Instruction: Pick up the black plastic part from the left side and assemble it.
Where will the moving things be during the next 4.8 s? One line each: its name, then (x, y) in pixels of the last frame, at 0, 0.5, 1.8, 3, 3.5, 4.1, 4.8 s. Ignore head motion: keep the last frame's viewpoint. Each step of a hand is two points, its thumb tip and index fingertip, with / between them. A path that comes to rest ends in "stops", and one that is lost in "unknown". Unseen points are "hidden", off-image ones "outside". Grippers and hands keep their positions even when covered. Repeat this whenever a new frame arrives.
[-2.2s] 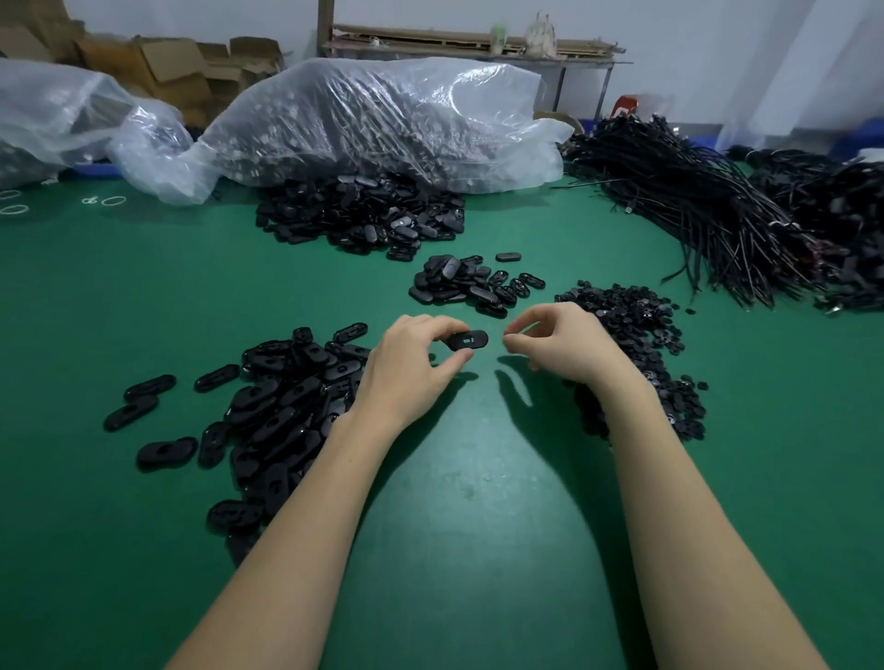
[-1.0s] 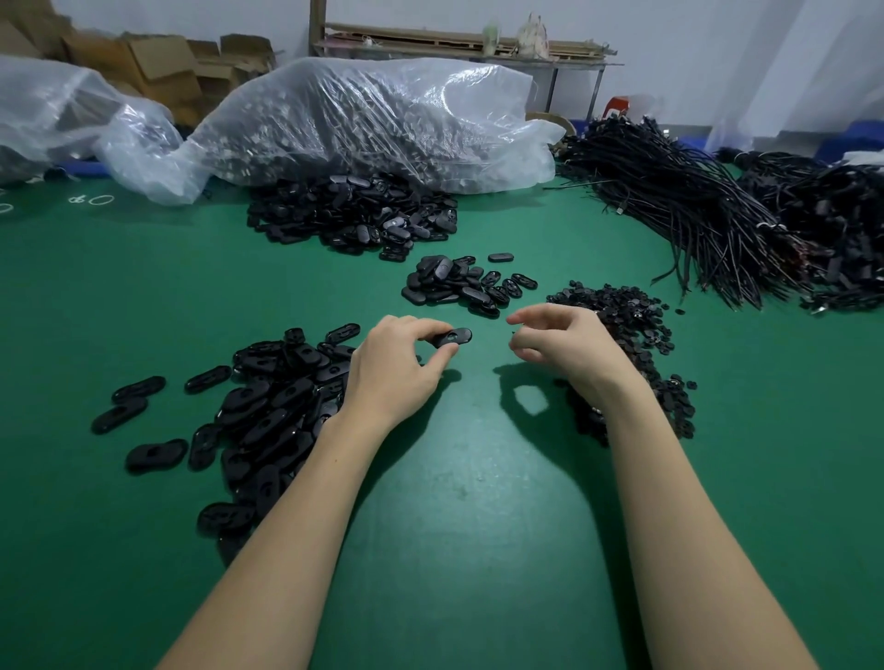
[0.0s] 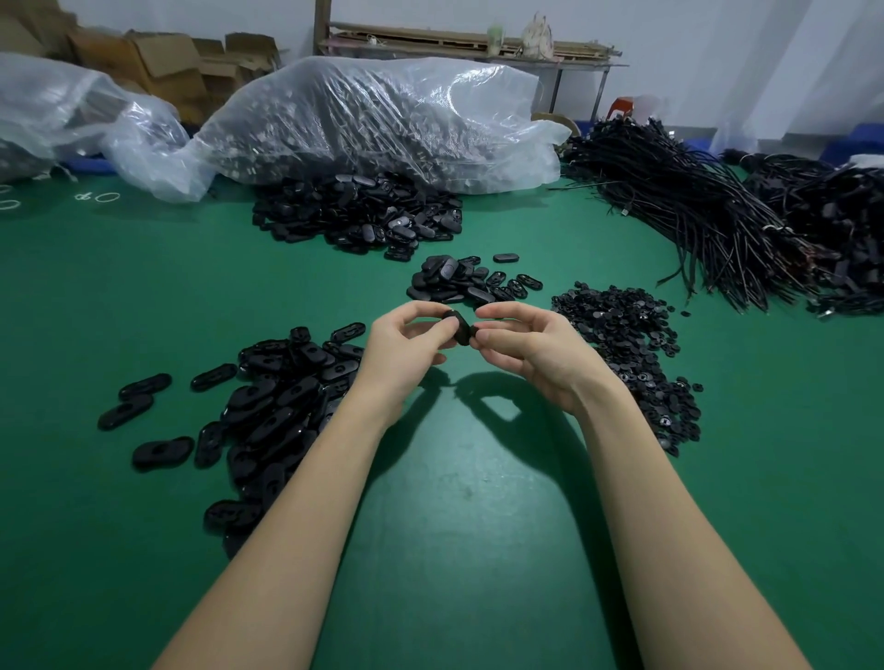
black oval plastic part: (459, 327) (461, 323) (456, 323) (460, 340) (487, 318) hidden hidden
left hand: (454, 320)/(453, 313) (455, 328)/(460, 307) (458, 334)/(459, 315) (462, 344)/(464, 334) (463, 329)/(453, 323) (470, 347)/(469, 354) (472, 353)/(476, 357)
right hand: (478, 340)/(477, 318) (482, 328)/(485, 297) (465, 325)/(474, 326) (469, 347)/(477, 347) (499, 323)/(504, 323) (493, 275)/(496, 275) (446, 268)/(444, 270)

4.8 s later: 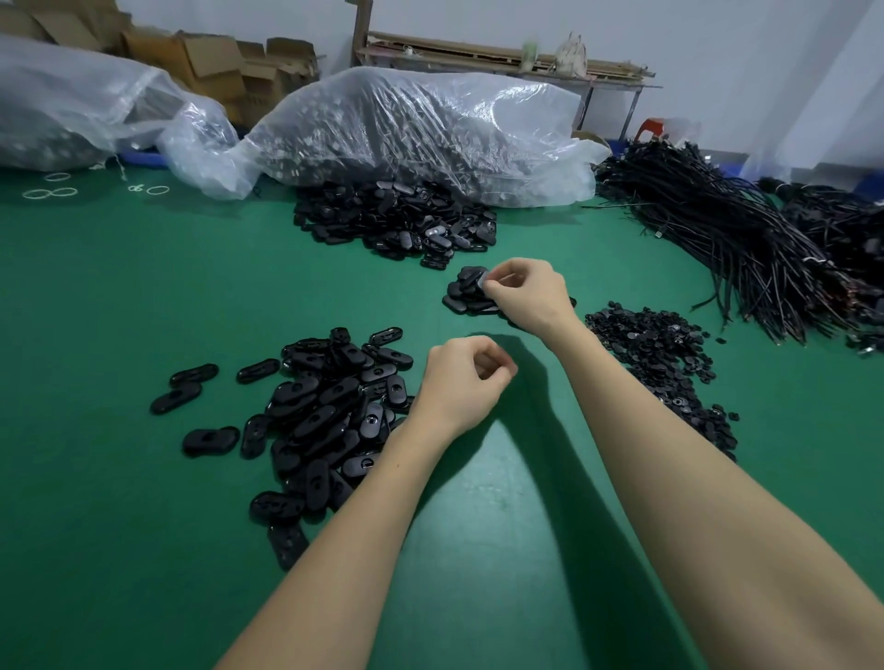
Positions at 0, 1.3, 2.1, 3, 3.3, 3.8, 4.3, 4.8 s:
black oval plastic part: (385, 336) (456, 319) (562, 338) (553, 331) (503, 355) (498, 338) (489, 334) (488, 340)
left hand: (510, 365)/(514, 369) (507, 374)/(507, 375) (492, 344)/(499, 344) (506, 346)/(504, 340) (494, 349)/(498, 342) (487, 349)/(493, 334) (489, 343)/(476, 323) (489, 344)/(476, 327)
right hand: (487, 280)/(484, 282) (469, 321)/(466, 320) (552, 325)/(548, 331) (547, 320)/(541, 326) (533, 326)/(528, 321) (597, 325)/(585, 324) (597, 329)/(585, 326) (599, 334)/(589, 328)

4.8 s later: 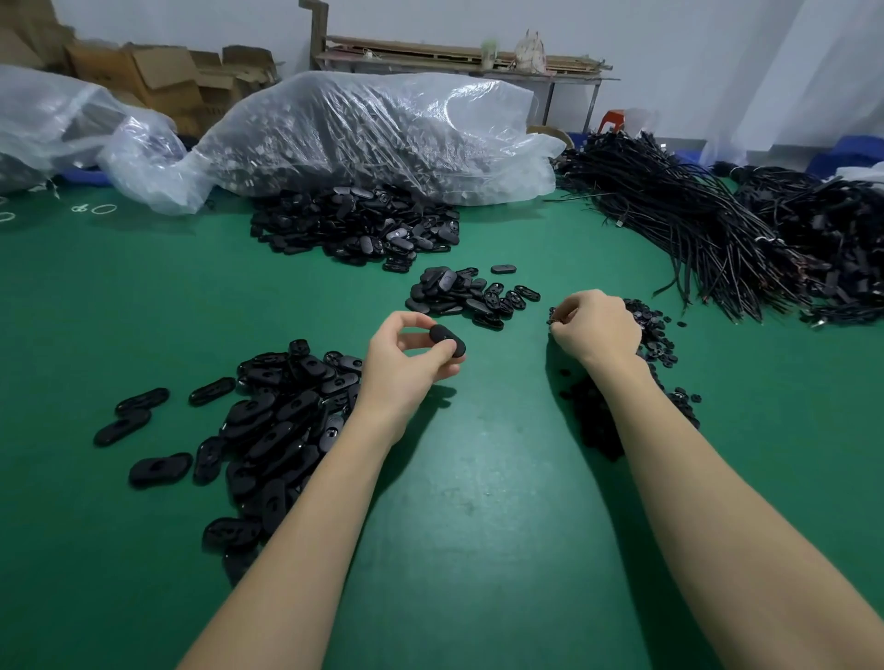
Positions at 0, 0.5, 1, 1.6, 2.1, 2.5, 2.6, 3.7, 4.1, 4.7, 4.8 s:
black oval plastic part: (447, 341) (454, 345) (456, 335) (465, 342) (472, 344) (461, 346) (457, 349) (462, 365) stops
small black round insert: hidden (550, 311) (471, 332) (478, 342) hidden hidden hidden hidden hidden hidden hidden
left hand: (450, 345)/(436, 329) (449, 342)/(436, 334) (448, 341)/(450, 319) (458, 348)/(462, 324) (473, 352)/(474, 326) (464, 355)/(461, 337) (462, 355)/(456, 342) (460, 369)/(457, 359) stops
right hand: (562, 326)/(553, 321) (554, 309)/(550, 311) (474, 339)/(472, 329) (481, 346)/(481, 342) (478, 344)/(484, 342) (470, 343)/(479, 345) (469, 350)/(477, 350) (470, 372)/(481, 371) stops

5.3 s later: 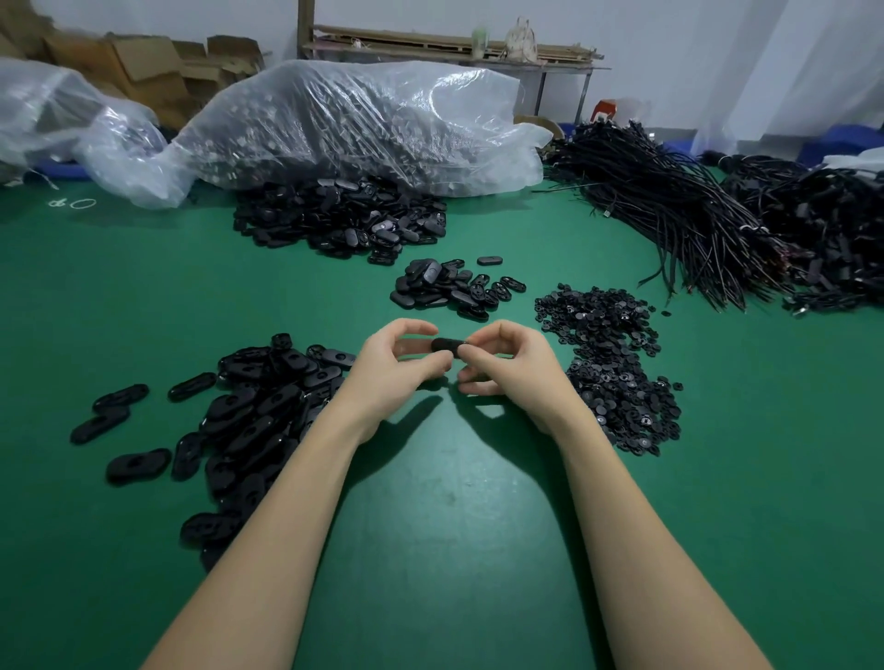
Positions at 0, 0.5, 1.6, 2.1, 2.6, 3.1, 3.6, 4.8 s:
black oval plastic part: (449, 347) (470, 284) hidden hidden hidden hidden hidden hidden
black oval plastic part: (338, 359) (338, 359) (337, 358) (433, 313) (440, 334) (448, 338) (435, 329) (448, 332)
left hand: (448, 355)/(439, 334) (447, 352)/(445, 350) (416, 367)/(424, 358) (432, 330)/(419, 313) (435, 339)/(446, 330) (439, 344)/(441, 326) (439, 333)/(423, 318) (444, 331)/(440, 322)
right hand: (462, 349)/(470, 349) (466, 272)/(468, 273) (340, 359)/(355, 342) (448, 309)/(439, 308) (547, 343)/(540, 345) (527, 338)/(529, 342) (465, 329)/(466, 319) (457, 332)/(462, 330)

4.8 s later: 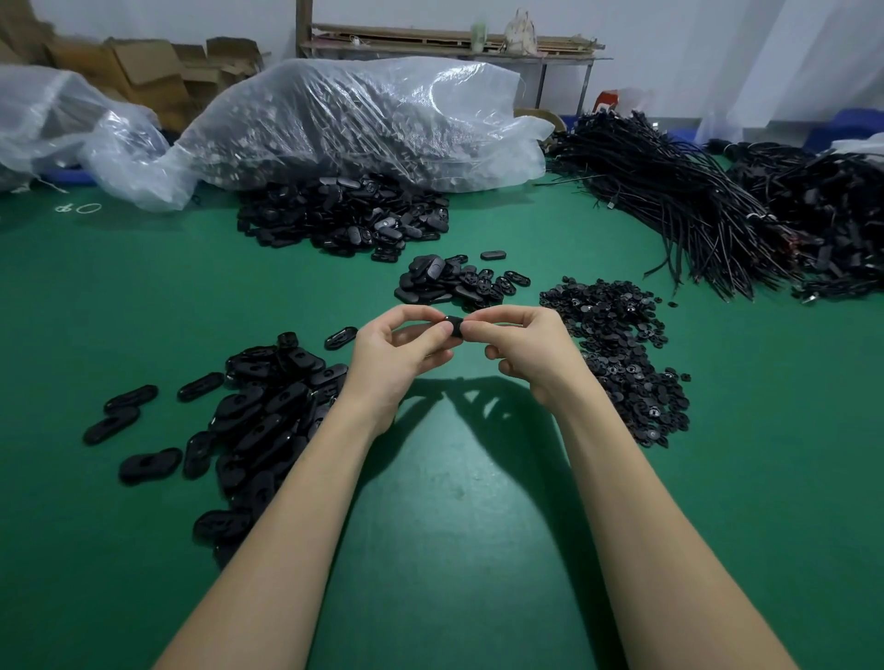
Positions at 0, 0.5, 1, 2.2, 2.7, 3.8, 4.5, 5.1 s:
black oval plastic part: (453, 327) (446, 335) (444, 340) (450, 337) (483, 281) hidden hidden hidden
black oval plastic part: (340, 337) (340, 337) (340, 337) (340, 337) (340, 337) (337, 336) (442, 327) (453, 338)
left hand: (449, 327)/(444, 318) (446, 344)/(447, 332) (445, 350)/(447, 340) (445, 338)/(441, 321) (444, 338)/(447, 338) (419, 355)/(417, 346) (432, 315)/(432, 314) (450, 346)/(452, 336)
right hand: (462, 327)/(467, 326) (457, 339)/(460, 337) (457, 348)/(464, 345) (463, 346)/(458, 330) (481, 257)/(488, 265) (351, 336)/(343, 327) (448, 333)/(450, 325) (559, 316)/(549, 302)

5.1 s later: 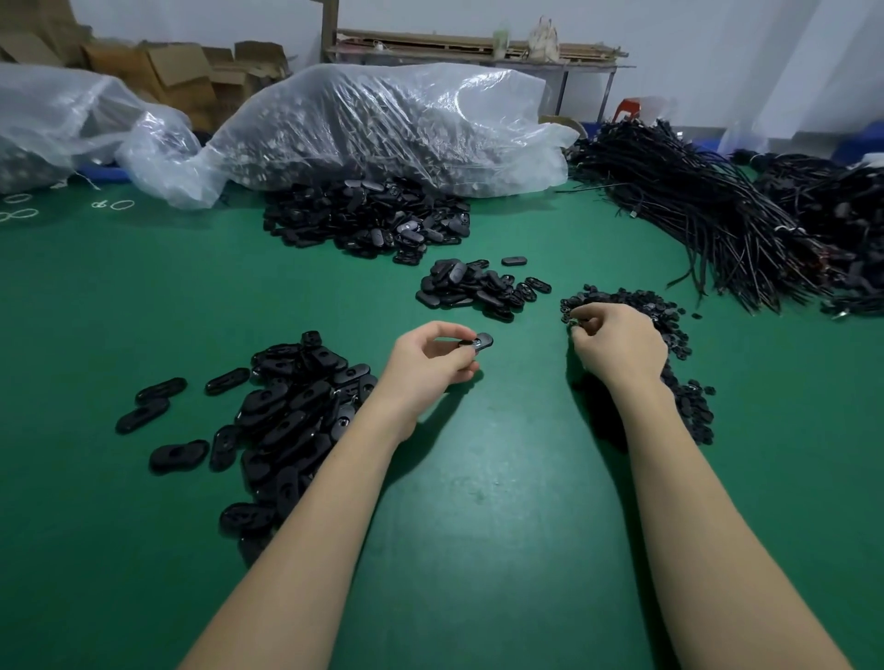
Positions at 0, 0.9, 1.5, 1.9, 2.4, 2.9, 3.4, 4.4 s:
black oval plastic part: (477, 343) (464, 342) (463, 326) (467, 327) (468, 332) (460, 341) (463, 348) (467, 353)
small black round insert: (572, 322) (497, 326) (477, 326) hidden hidden hidden hidden hidden
left hand: (472, 351)/(474, 340) (460, 348)/(456, 335) (450, 321)/(456, 312) (459, 322)/(465, 313) (463, 327)/(469, 319) (463, 349)/(467, 336) (465, 357)/(466, 344) (466, 360)/(468, 350)
right hand: (581, 324)/(571, 309) (498, 330)/(500, 328) (477, 325)/(480, 326) (478, 323)/(482, 322) (474, 329)/(478, 328) (468, 342)/(476, 340) (471, 349)/(478, 348) (472, 358)/(482, 357)

